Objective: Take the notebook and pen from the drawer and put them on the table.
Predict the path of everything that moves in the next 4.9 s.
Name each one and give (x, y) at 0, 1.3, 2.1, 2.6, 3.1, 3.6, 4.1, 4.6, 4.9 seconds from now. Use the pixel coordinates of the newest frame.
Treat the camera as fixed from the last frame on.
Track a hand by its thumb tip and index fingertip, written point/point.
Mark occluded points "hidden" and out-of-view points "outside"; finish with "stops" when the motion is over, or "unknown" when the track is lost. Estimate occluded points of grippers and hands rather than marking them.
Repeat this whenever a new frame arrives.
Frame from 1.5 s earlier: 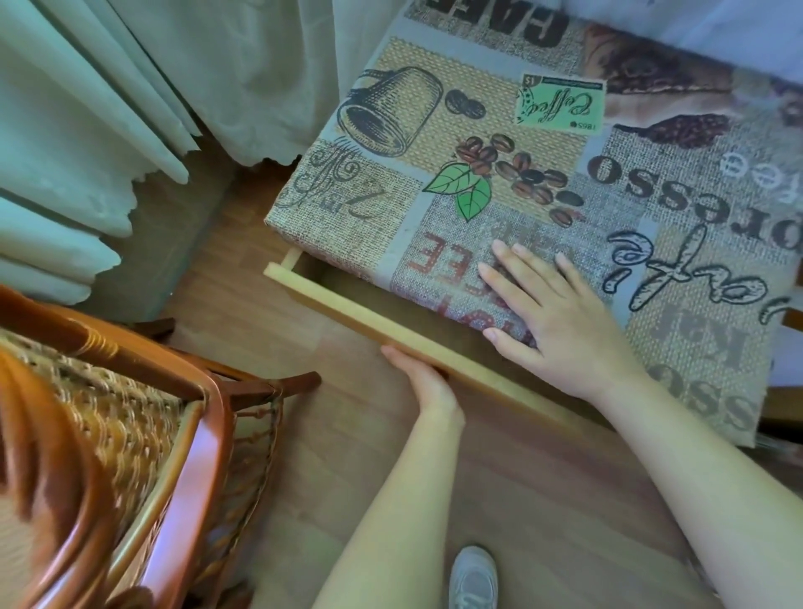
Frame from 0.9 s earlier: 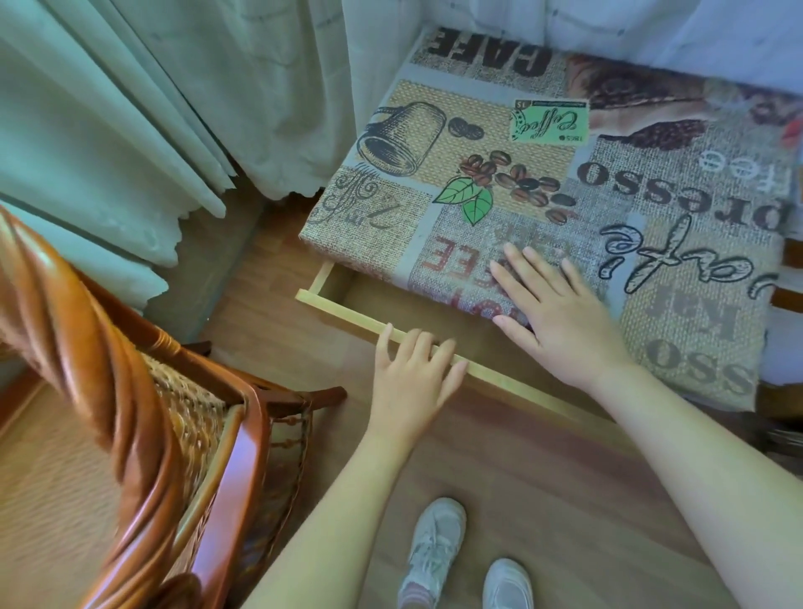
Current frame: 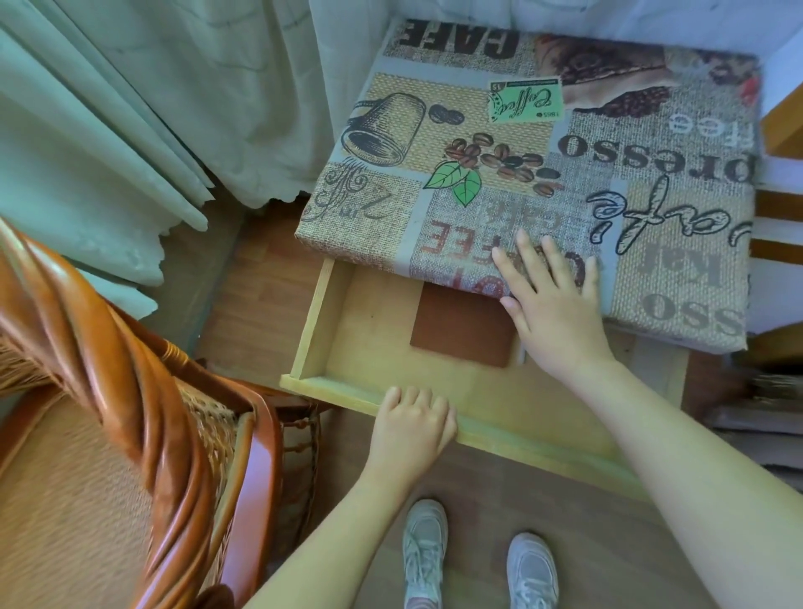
brown notebook: (464, 324) (467, 333) (469, 356) (454, 380) (443, 394) (497, 264) (525, 200) (530, 191) (530, 188)
light grey pen: (521, 354) (517, 338) (525, 363) (517, 378) (525, 379) (582, 244) (596, 174) (617, 175) (596, 184)
left hand: (443, 402)/(427, 422) (465, 371)/(436, 299) (433, 361)/(420, 322) (412, 389)/(402, 344) (396, 399)/(388, 345) (448, 275)/(434, 227) (489, 193)/(465, 157) (513, 268)/(498, 186) (512, 263)/(497, 188)
right hand: (508, 298)/(503, 251) (512, 353)/(520, 330) (497, 368)/(520, 349) (493, 399)/(498, 369) (493, 420)/(503, 370) (548, 289)/(566, 240) (566, 204)/(598, 171) (606, 231)/(605, 193) (550, 223)/(577, 191)

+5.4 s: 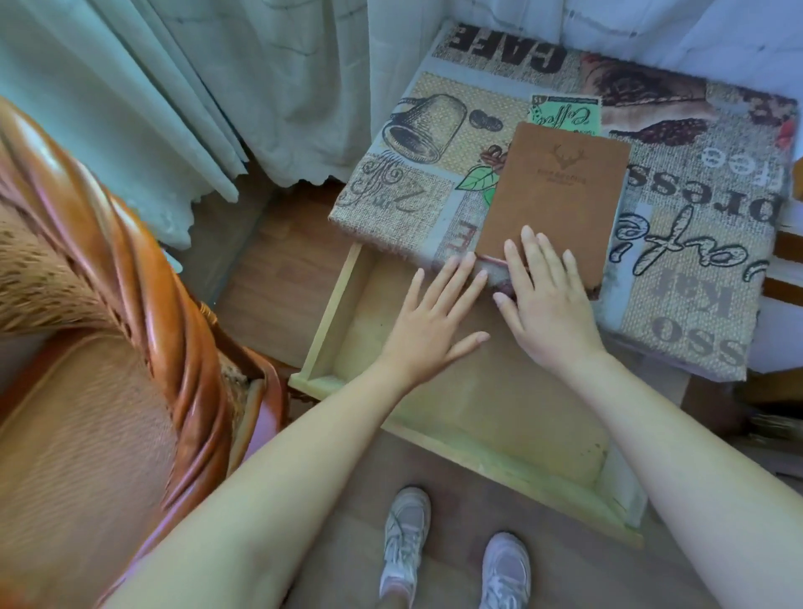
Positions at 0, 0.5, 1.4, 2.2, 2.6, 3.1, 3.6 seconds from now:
wooden drawer: (483, 396) (482, 385) (496, 348) (507, 309) stops
left hand: (485, 332)/(477, 275) (437, 454)/(443, 373) (472, 357)/(471, 271) (494, 266)/(511, 239) (493, 273)/(512, 239) (530, 206)/(496, 156) (539, 200)/(517, 164)
right hand: (501, 294)/(517, 247) (488, 306)/(512, 252) (493, 297)/(515, 253) (506, 306)/(518, 257) (524, 303)/(516, 260) (612, 212)/(643, 202) (611, 208)/(622, 204)

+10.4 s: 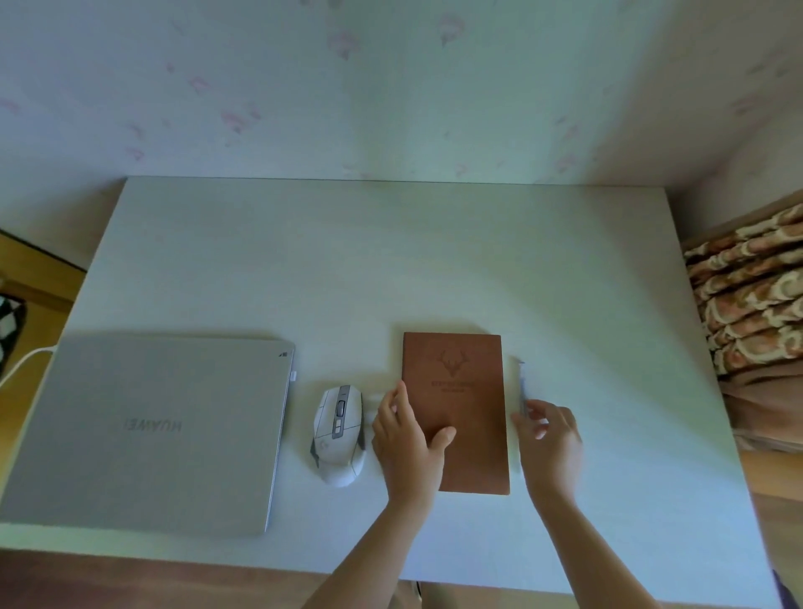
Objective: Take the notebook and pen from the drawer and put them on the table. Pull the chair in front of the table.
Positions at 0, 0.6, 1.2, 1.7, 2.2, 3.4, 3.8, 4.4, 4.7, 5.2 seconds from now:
light grey pen: (523, 404) (519, 420) stops
left hand: (453, 430)/(402, 388) (437, 446)/(426, 415) outside outside unknown
right hand: (520, 415)/(525, 407) (552, 444)/(559, 422) outside outside unknown

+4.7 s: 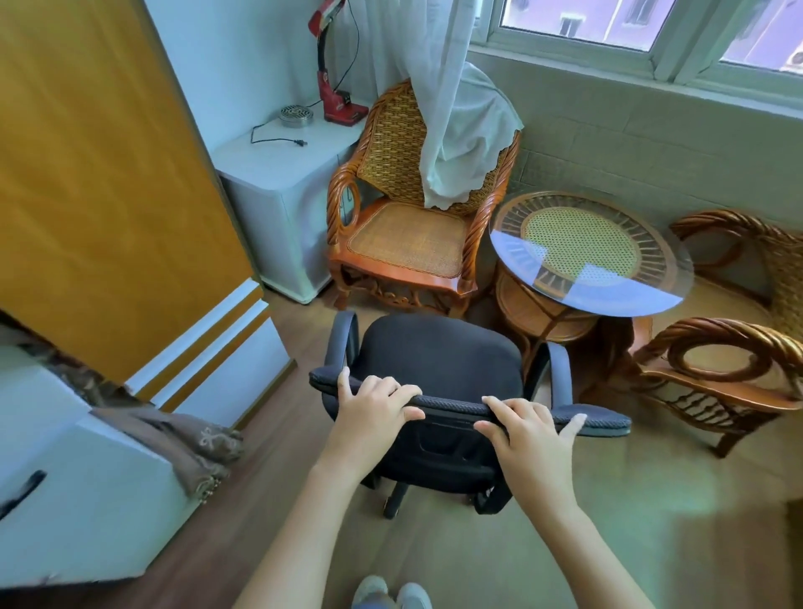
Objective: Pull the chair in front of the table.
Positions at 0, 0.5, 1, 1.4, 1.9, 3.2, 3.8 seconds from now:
black office chair: (445, 408) (412, 516) outside outside outside outside outside
left hand: (419, 406)/(407, 395) (347, 572)/(341, 540) outside outside unknown
right hand: (479, 426)/(486, 404) (425, 587)/(429, 549) outside outside unknown

